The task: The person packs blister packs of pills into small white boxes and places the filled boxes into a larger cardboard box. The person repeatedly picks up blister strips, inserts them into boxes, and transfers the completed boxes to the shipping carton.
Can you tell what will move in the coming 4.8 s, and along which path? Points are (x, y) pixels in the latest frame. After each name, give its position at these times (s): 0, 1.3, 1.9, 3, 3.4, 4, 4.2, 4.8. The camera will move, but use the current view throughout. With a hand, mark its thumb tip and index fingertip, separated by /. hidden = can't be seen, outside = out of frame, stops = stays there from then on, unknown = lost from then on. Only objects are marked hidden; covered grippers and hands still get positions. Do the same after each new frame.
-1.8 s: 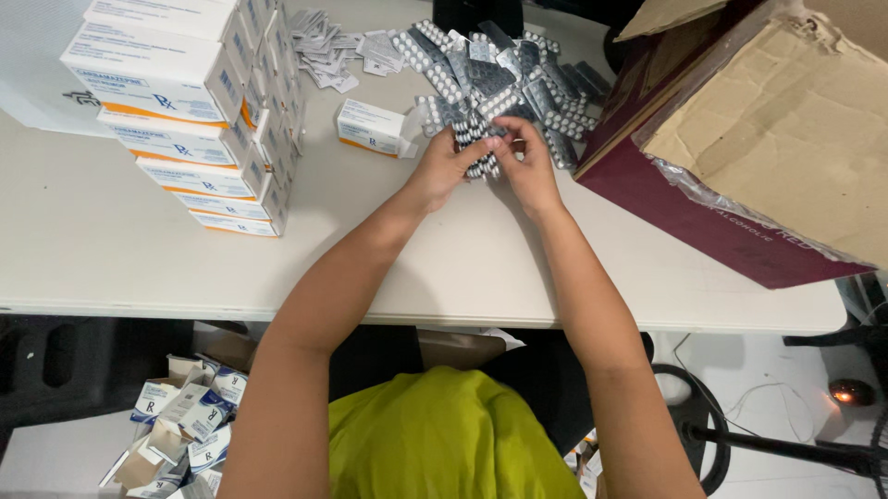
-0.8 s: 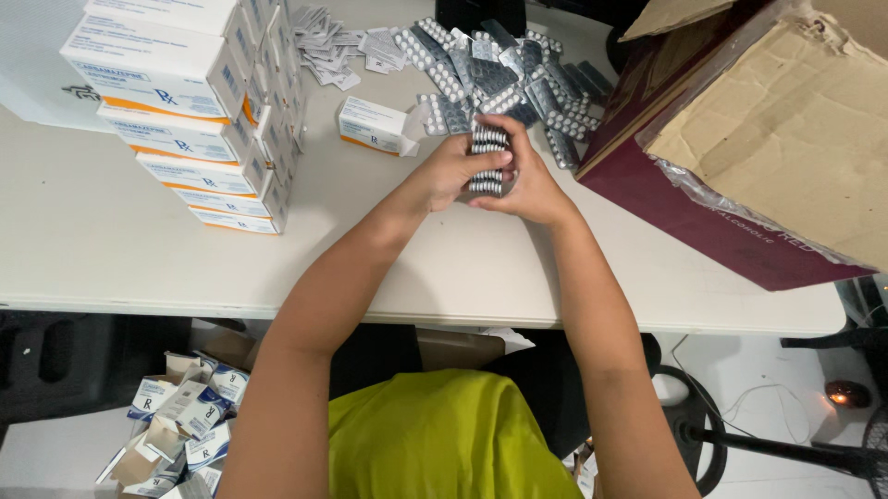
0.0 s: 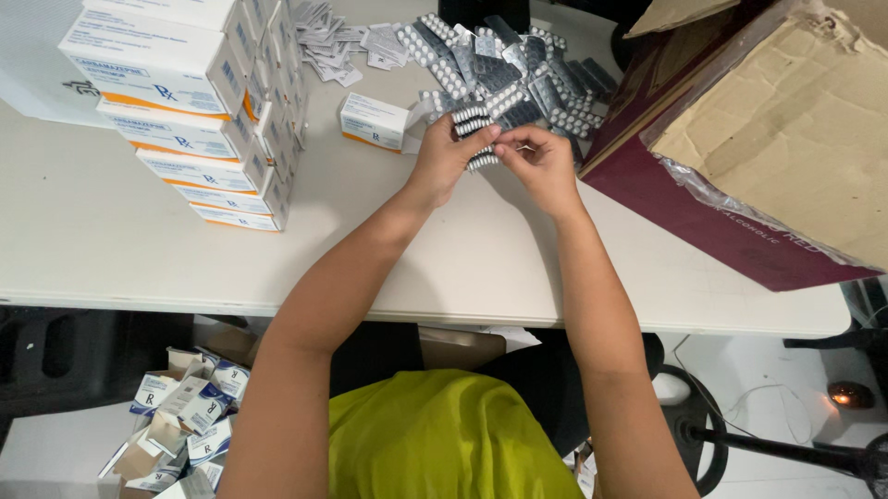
right hand: (498, 149)/(499, 141) (501, 146)/(501, 131) (492, 153)/(498, 126) (485, 158)/(496, 129) (482, 160)/(495, 129) (503, 141)/(500, 131) stops

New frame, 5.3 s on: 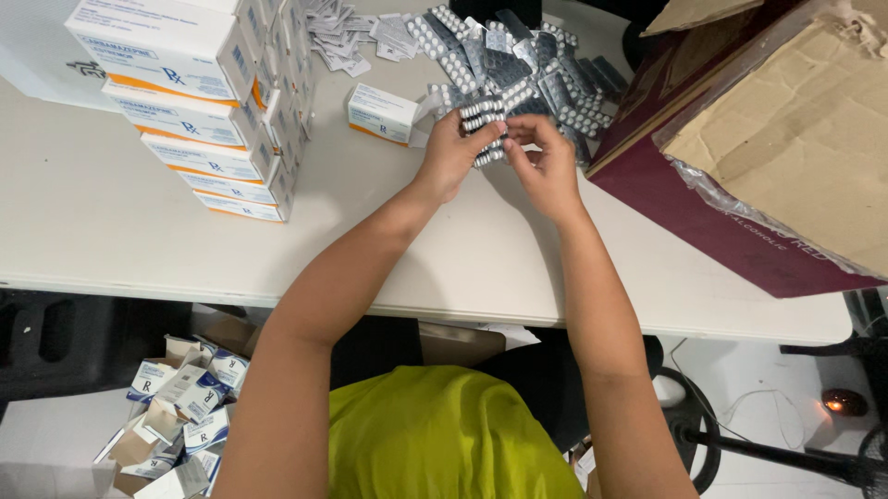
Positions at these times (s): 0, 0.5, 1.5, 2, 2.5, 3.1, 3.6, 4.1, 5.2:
left hand: (499, 124)/(497, 116) (495, 124)/(493, 115) (492, 124)/(486, 115) (499, 137)/(490, 127) (498, 134)/(485, 125) (490, 123)/(477, 112) (492, 121)/(488, 111) stops
right hand: (506, 143)/(507, 123) (497, 152)/(499, 125) (497, 163)/(499, 132) (501, 155)/(500, 140) (497, 153)/(495, 140) (495, 152)/(491, 139) (499, 145)/(496, 130) (499, 144)/(498, 123) (493, 152)/(502, 123)

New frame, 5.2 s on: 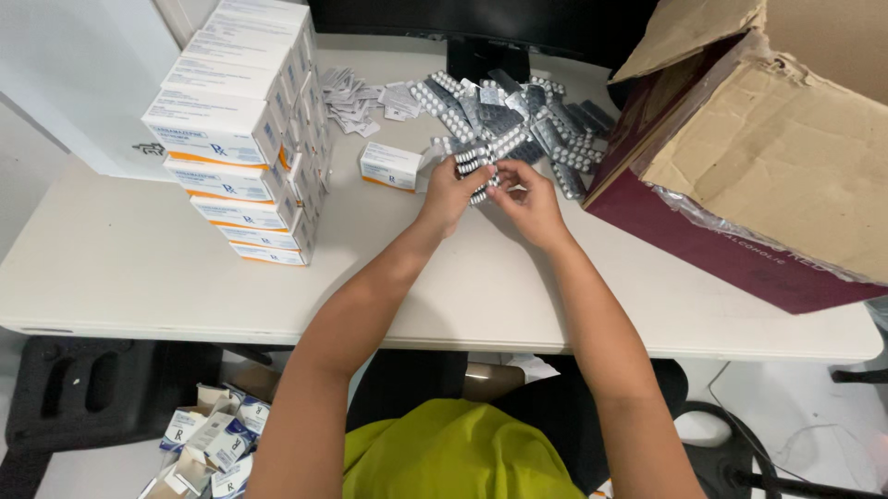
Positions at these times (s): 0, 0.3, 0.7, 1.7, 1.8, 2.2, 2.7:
right hand: (489, 192)/(494, 167) (492, 189)/(494, 165) (487, 193)/(493, 166) (482, 195)/(491, 163) (480, 197)/(490, 164) (476, 201)/(490, 164) (507, 185)/(520, 159)

